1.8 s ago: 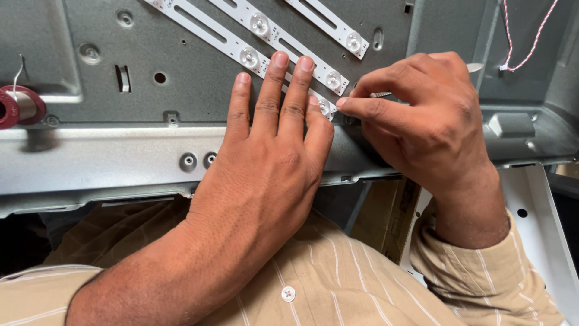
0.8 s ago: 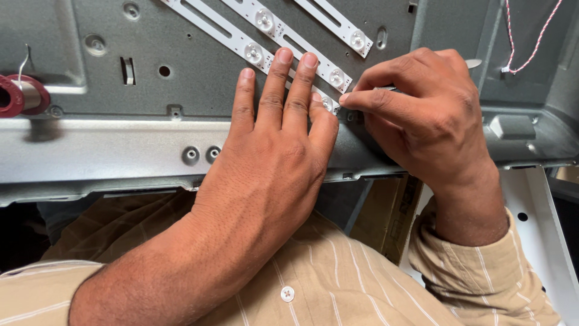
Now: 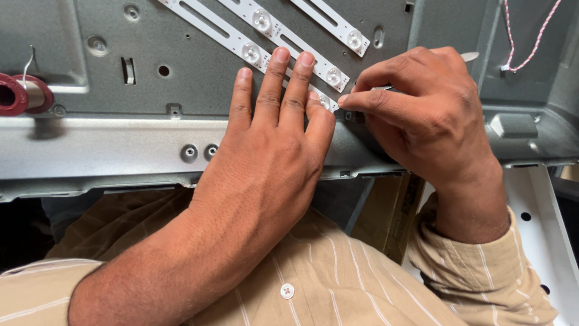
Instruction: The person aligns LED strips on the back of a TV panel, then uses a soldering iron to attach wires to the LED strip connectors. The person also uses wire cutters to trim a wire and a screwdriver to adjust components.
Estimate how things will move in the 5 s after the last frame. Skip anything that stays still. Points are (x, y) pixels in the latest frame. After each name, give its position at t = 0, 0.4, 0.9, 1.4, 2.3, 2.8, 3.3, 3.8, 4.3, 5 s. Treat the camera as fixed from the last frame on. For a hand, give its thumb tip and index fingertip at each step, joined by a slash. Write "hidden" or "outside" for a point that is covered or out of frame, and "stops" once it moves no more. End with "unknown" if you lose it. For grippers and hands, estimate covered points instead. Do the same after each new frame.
thin metal scalpel: (387, 88) (533, 68) (542, 48) (427, 72) (422, 80) (422, 73) stops
left hand: (303, 143)/(305, 102) (305, 136)/(305, 101) (312, 130)/(307, 104) (313, 127)/(308, 98) (305, 129)/(304, 98) (307, 130)/(304, 100) (308, 130)/(304, 100) (308, 128)/(304, 98) stops
right hand: (368, 103)/(355, 105) (553, 27)/outside (485, 48)/(459, 43) (368, 103)/(360, 90) (353, 97)/(361, 89) (356, 97)/(366, 90) stops

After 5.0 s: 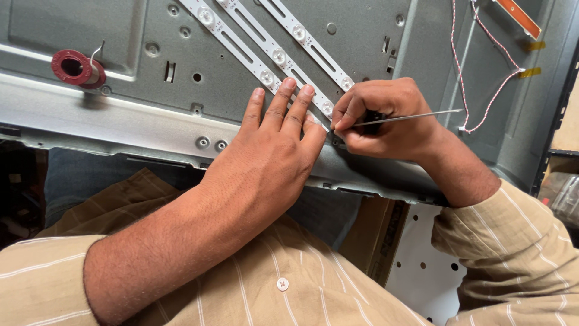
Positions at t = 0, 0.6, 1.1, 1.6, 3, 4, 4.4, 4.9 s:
thin metal scalpel: (398, 119) (396, 117) (394, 116) (395, 117) (371, 169) (402, 98) (402, 106) (407, 110)
left hand: (298, 147)/(299, 129) (298, 149)/(297, 130) (297, 149)/(298, 128) (298, 146)/(298, 129) (293, 153)/(299, 125) (295, 149)/(310, 99) stops
right hand: (345, 132)/(351, 127) (343, 131)/(349, 126) (342, 131)/(347, 128) (342, 132)/(348, 129) (352, 166)/(342, 150) (353, 118)/(352, 109) (347, 116)/(350, 108) (352, 121)/(360, 115)

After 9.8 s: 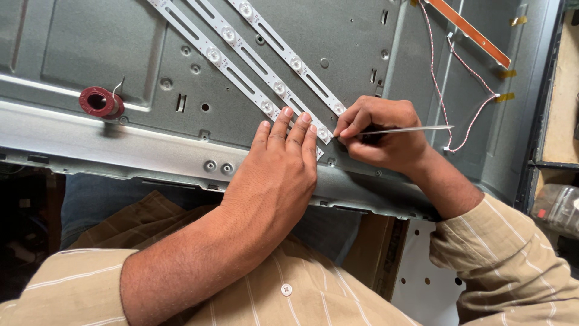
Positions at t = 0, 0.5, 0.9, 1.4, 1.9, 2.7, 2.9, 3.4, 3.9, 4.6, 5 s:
thin metal scalpel: (394, 130) (393, 131) (409, 114) (408, 108) (397, 112) (395, 114) (397, 116) stops
left hand: (295, 167)/(307, 123) (295, 169)/(311, 123) (293, 171)/(304, 124) (297, 193)/(307, 126) (371, 196)/(342, 94) (340, 183)/(327, 108) unknown
right hand: (346, 139)/(353, 135) (345, 141)/(354, 135) (358, 135)/(362, 129) (360, 121)/(361, 113) (355, 123)/(356, 117) (351, 124)/(353, 121) (352, 125)/(356, 121) stops

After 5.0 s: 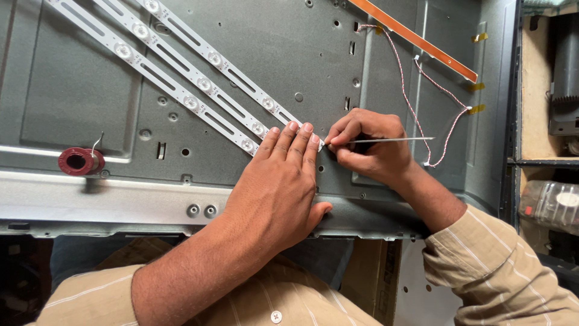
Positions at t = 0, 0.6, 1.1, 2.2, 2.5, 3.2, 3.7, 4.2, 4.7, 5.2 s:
thin metal scalpel: (380, 139) (381, 140) (381, 141) (382, 142) (382, 142) (387, 129) (358, 136) (355, 123) (277, 165) (176, 219)
left hand: (327, 205)/(312, 135) (328, 204)/(312, 136) (329, 205)/(313, 135) (329, 204)/(312, 134) (329, 205)/(314, 137) (323, 206)/(306, 140) (320, 206)/(304, 142) (320, 190)/(307, 127) (332, 167)/(329, 126) (195, 249)/(196, 223)
right hand: (337, 147)/(341, 144) (337, 147)/(342, 143) (338, 147)/(342, 145) (340, 147)/(344, 145) (339, 148)/(344, 144) (351, 118)/(337, 103) (320, 151)/(319, 117) (319, 127)/(330, 104) (384, 115)/(390, 86) (258, 163)/(259, 150)

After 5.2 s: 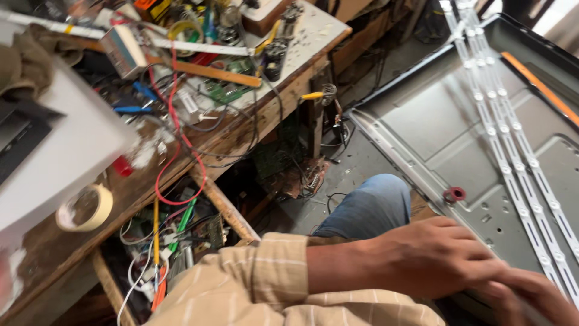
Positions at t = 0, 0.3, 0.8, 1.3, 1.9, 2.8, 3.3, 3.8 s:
thin metal scalpel: (451, 261) (399, 243) (140, 172) (133, 176) stops
wooden drawer of tools: (176, 249) (176, 249) (176, 249) (176, 249) (182, 239) (188, 264) stops
left hand: (482, 283)/(498, 270) (356, 224)/(347, 230) (149, 185)/(143, 192) (143, 209)/(133, 215) (248, 281)/(229, 278) (168, 229)/(174, 236) (148, 214)/(163, 229) (165, 243)/(179, 250)
right hand: (490, 281)/(500, 273) (398, 253)/(404, 221) (330, 224)/(318, 223) (339, 213)/(329, 214) (338, 223)/(323, 221) (344, 224)/(329, 221) stops

